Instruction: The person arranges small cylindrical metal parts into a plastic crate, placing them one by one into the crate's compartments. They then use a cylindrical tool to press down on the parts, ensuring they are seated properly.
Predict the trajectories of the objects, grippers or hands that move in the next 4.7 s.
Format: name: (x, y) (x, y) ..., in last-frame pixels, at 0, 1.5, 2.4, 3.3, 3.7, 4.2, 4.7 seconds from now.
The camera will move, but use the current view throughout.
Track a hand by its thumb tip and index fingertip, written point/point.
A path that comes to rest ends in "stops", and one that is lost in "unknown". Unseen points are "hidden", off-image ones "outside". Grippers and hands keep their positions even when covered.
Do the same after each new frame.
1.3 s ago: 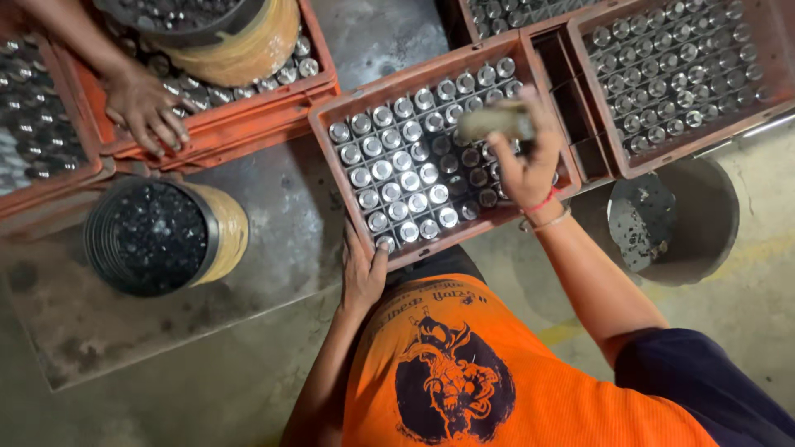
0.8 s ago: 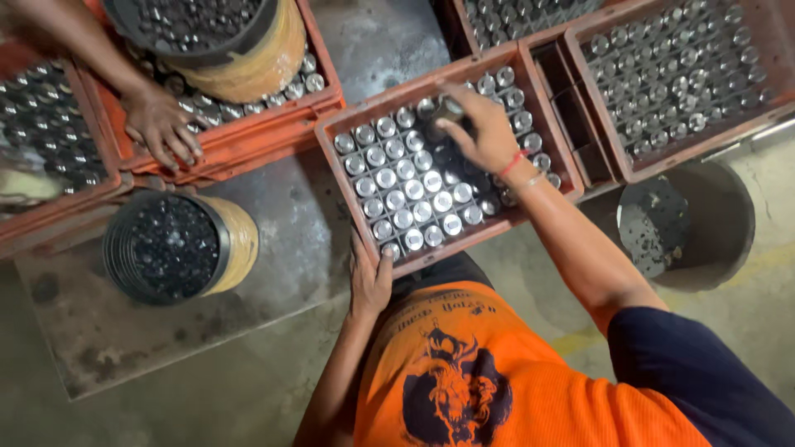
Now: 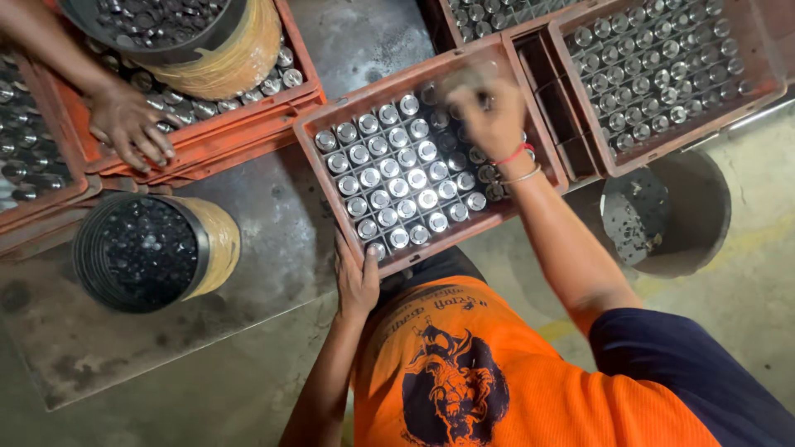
pale cylindrical pressing tool: (467, 84) (550, 171) (519, 106) (490, 46) (477, 86) (538, 105) (516, 164)
left hand: (372, 248)/(340, 225) (366, 250)/(334, 224) (366, 251)/(335, 226) (406, 246)/(380, 214) (402, 239)/(373, 211) stops
right hand: (456, 88)/(461, 64) (526, 181)/(550, 156) (495, 124)/(517, 86) (459, 63)/(476, 24) (470, 89)/(481, 44) (504, 126)/(526, 80) (509, 171)/(524, 128)

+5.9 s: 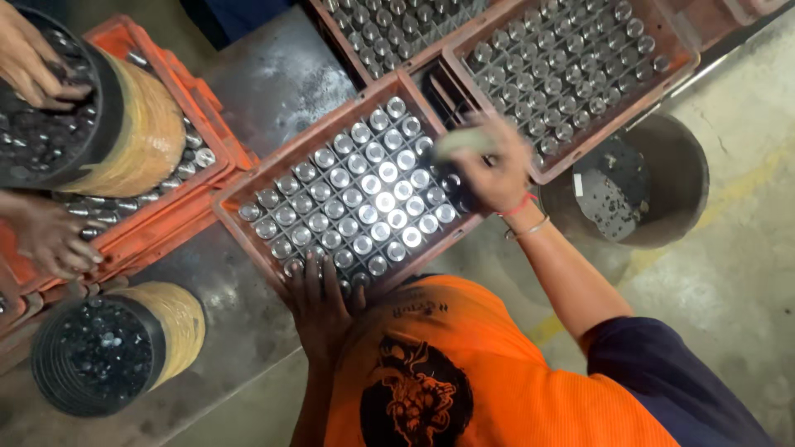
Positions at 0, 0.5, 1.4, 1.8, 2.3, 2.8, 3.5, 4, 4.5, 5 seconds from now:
pale cylindrical pressing tool: (465, 144) (449, 106) (391, 201) (248, 207) (42, 97) stops
red plastic crate of metal parts: (354, 196) (354, 196) (354, 196) (354, 196) (354, 196) (328, 206) (343, 173) stops
red plastic crate of metal parts: (565, 77) (565, 77) (565, 77) (565, 77) (565, 77) (565, 77) (504, 104) (505, 120) (495, 138) (598, 47)
left hand: (357, 281)/(326, 258) (362, 280)/(332, 255) (371, 277)/(340, 247) (273, 209)/(244, 193) (280, 165)/(245, 137) (465, 195)/(432, 152) (414, 164)/(383, 174) (407, 171)/(389, 185) (373, 203)/(383, 204) (438, 131)/(447, 123)
right hand: (454, 157)/(469, 121) (437, 113)/(453, 75) (385, 199)/(388, 159) (403, 241)/(395, 196) (480, 269)/(491, 245) (590, 187)/(599, 175) (576, 20)/(559, 37) (564, 46)/(537, 63) (562, 55)/(568, 84) outside

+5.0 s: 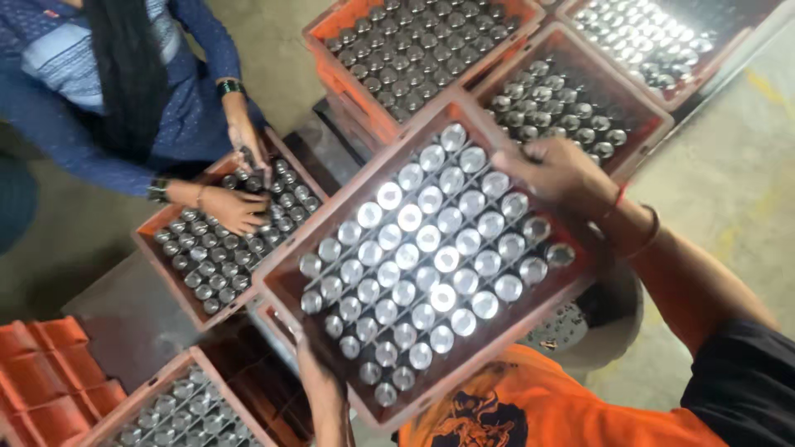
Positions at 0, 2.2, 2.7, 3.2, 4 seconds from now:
red plastic crate of metal parts: (184, 413) (184, 413) (184, 413) outside (212, 442)
red plastic crate of metal parts: (425, 255) outside outside stops
left hand: (301, 329)/(320, 308) (601, 40)/(541, 51) (607, 147)/(582, 129) (252, 434)/(234, 445) outside/(137, 438)
right hand: (498, 164)/(518, 179) (753, 4)/outside outside unknown

